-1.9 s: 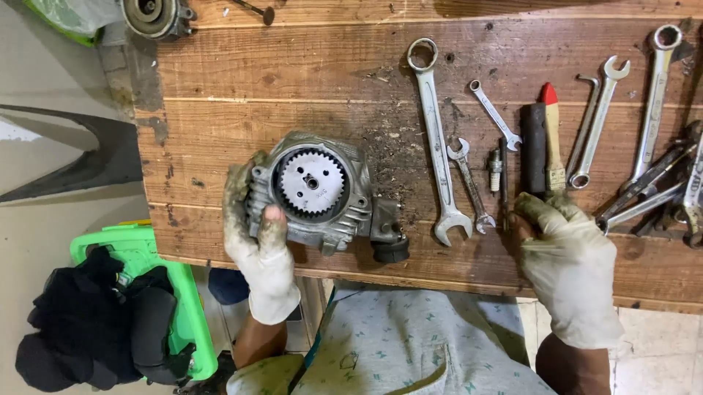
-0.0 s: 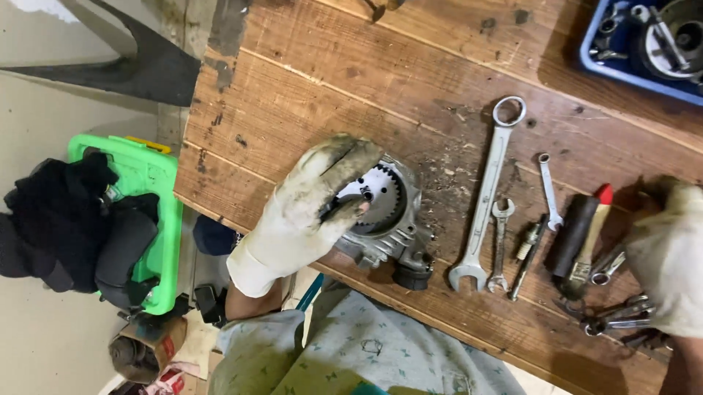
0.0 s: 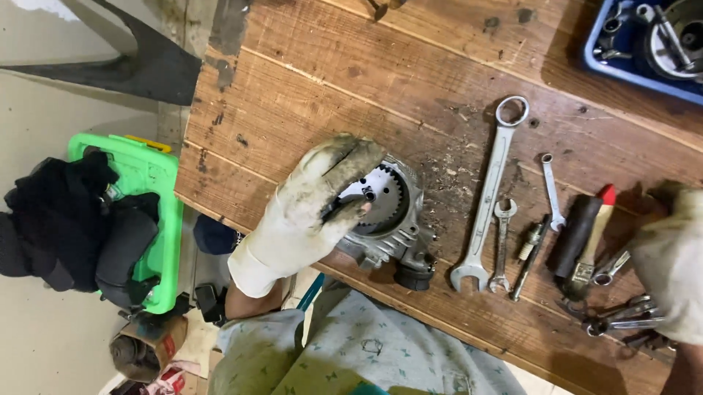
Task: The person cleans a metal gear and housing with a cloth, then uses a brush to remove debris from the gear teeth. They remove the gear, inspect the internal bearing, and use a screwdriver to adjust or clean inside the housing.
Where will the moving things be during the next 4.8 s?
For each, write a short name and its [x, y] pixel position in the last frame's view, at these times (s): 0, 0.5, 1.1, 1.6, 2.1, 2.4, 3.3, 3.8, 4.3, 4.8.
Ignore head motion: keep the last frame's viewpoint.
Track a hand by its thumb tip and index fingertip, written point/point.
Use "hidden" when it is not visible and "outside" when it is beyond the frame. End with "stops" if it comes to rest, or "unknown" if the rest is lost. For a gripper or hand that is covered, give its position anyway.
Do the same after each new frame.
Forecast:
gray cast metal housing: [380, 217] [368, 221] [358, 219] [357, 219] [359, 223] stops
thin hooked metal rod: hidden hidden [511, 279] [467, 260] [393, 245] [369, 244] [398, 244] [422, 219] [398, 219] [388, 251]
left hand: [365, 201]/[374, 155] [361, 206]/[365, 158] [348, 199]/[361, 161] [332, 195]/[358, 162] [338, 190]/[351, 146] [346, 185]/[364, 141] [359, 180]/[380, 149] [359, 178]/[377, 143] [347, 194]/[373, 146] [353, 188]/[377, 143]

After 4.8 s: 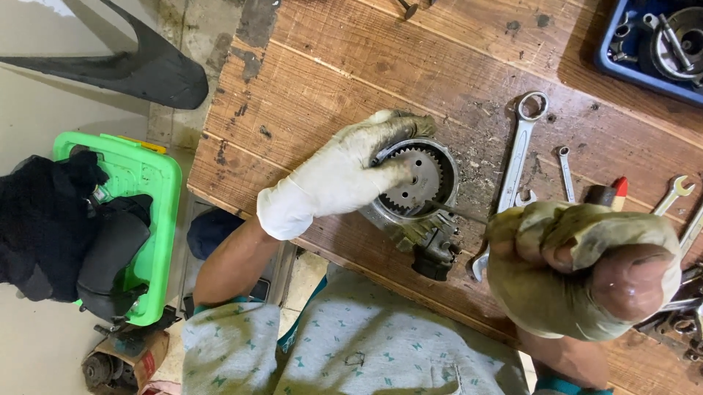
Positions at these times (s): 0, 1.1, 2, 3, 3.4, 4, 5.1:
thin hooked metal rod: [464, 215] [446, 217] [460, 206] [442, 217] [441, 216] [440, 221] [443, 231]
right hand: [638, 273]/[570, 266] [526, 258]/[516, 260] [494, 220]/[507, 223] [480, 271]/[487, 264] [490, 232]/[479, 236] [489, 195]/[495, 208] [509, 185]/[471, 198]

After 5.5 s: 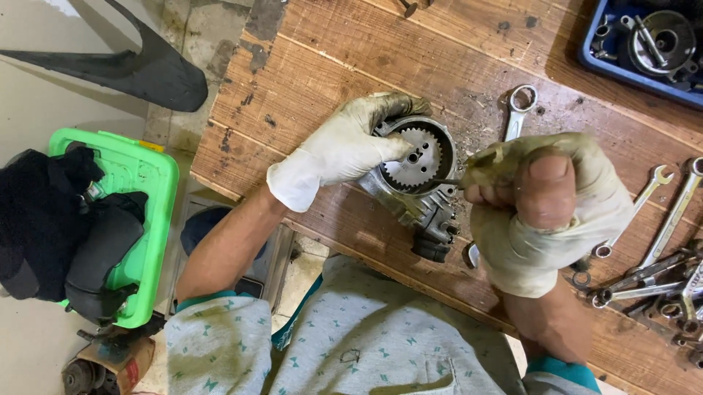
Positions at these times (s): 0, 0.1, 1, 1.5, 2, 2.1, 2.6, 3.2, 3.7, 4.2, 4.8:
thin hooked metal rod: [449, 182] [449, 180] [451, 181] [454, 178] [444, 188] [446, 189] [453, 192] [448, 185] [443, 179] [443, 184] [545, 210]
left hand: [420, 145]/[434, 112] [423, 143]/[434, 115] [420, 140]/[433, 112] [402, 147]/[434, 111] [417, 144]/[434, 111] [417, 145]/[433, 113] [412, 141]/[433, 112] [403, 147]/[414, 108] [407, 143]/[419, 125] [408, 143]/[424, 124] [410, 143]/[423, 116]
right hand: [549, 156]/[516, 162] [550, 160]/[515, 174] [511, 182]/[501, 197] [520, 157]/[495, 170] [516, 162]/[491, 175] [506, 163]/[502, 172] [547, 187]/[519, 206] [517, 149]/[486, 155] [491, 173]/[485, 188] [522, 162]/[503, 179] [646, 134]/[597, 160]

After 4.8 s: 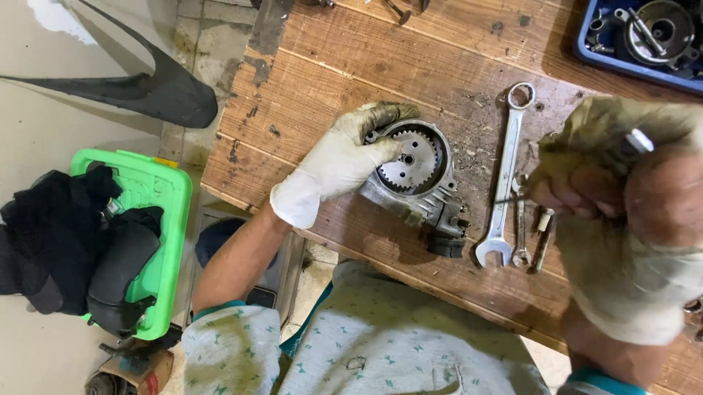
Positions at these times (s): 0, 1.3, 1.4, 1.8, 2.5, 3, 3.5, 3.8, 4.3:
thin hooked metal rod: [522, 197] [526, 160] [532, 160] [524, 157] [481, 157] [471, 165] [471, 184] stops
left hand: [405, 145]/[417, 119] [397, 160]/[414, 113] [397, 162]/[414, 114] [401, 159]/[415, 113] stops
right hand: [619, 121]/[578, 150] [526, 184]/[522, 158] [530, 184]/[526, 158] [522, 187]/[524, 150] [477, 181]/[479, 158] [461, 164]/[478, 171] [476, 145]/[482, 146] [458, 148]/[481, 82] [444, 150]/[433, 132]

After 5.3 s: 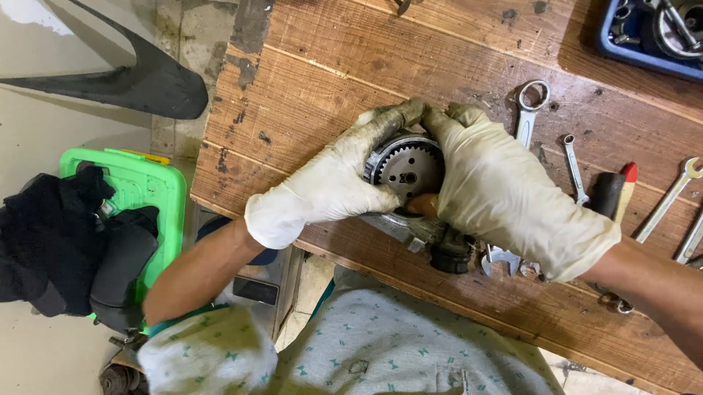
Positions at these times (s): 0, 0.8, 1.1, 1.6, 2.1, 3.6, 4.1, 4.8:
toothed metal gear: [409, 178] [408, 176] [409, 176] [413, 180] [420, 188] [413, 183] stops
gray cast metal housing: [416, 197] [413, 199] [413, 200] [423, 202] [428, 208] [424, 200] stops
dark tubular socket wrench: [604, 197] [604, 197] [604, 197] [604, 197] [604, 197] [604, 197] [611, 201] [647, 225]
left hand: [409, 204]/[420, 105] [398, 204]/[432, 118] [401, 204]/[433, 120] [408, 203]/[427, 118] [417, 208]/[428, 124] [403, 196]/[400, 111] [399, 208]/[412, 127] [406, 207]/[420, 125]
right hand: [410, 210]/[421, 124] [406, 204]/[431, 148] [421, 181]/[434, 151] [425, 185]/[440, 131] [460, 201]/[456, 146] [529, 266]/[529, 255] [576, 215]/[616, 220] [625, 241]/[627, 226]

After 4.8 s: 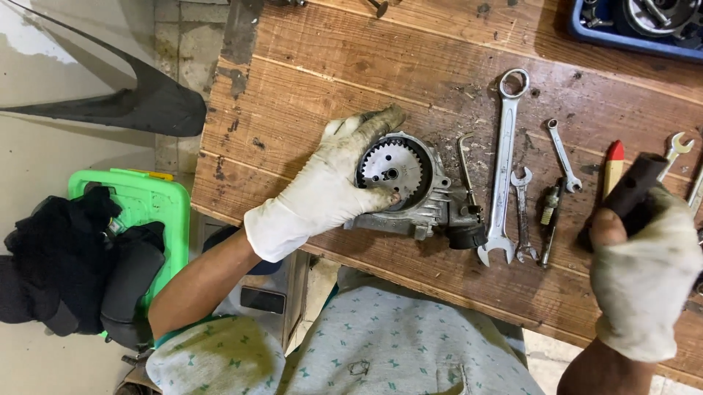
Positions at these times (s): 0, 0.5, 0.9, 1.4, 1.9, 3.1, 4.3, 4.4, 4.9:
dark tubular socket wrench: [626, 197] [511, 178] [458, 161] [457, 164] [456, 159] [468, 163] [594, 171] [593, 176] [590, 181]
left hand: [392, 197]/[400, 117] [394, 193]/[403, 113] [390, 197]/[402, 112] [391, 195]/[401, 112] [401, 194]/[402, 112] [395, 197]/[398, 110] [395, 192]/[386, 145] [400, 198]/[385, 140] [397, 218]/[375, 155]
right hand: [610, 217]/[611, 203] [500, 186]/[542, 139] [439, 166]/[475, 147] [450, 166]/[517, 143] [457, 159]/[494, 146] [442, 163]/[484, 139] [577, 171]/[620, 126] [582, 171]/[608, 148] [573, 179]/[609, 145]

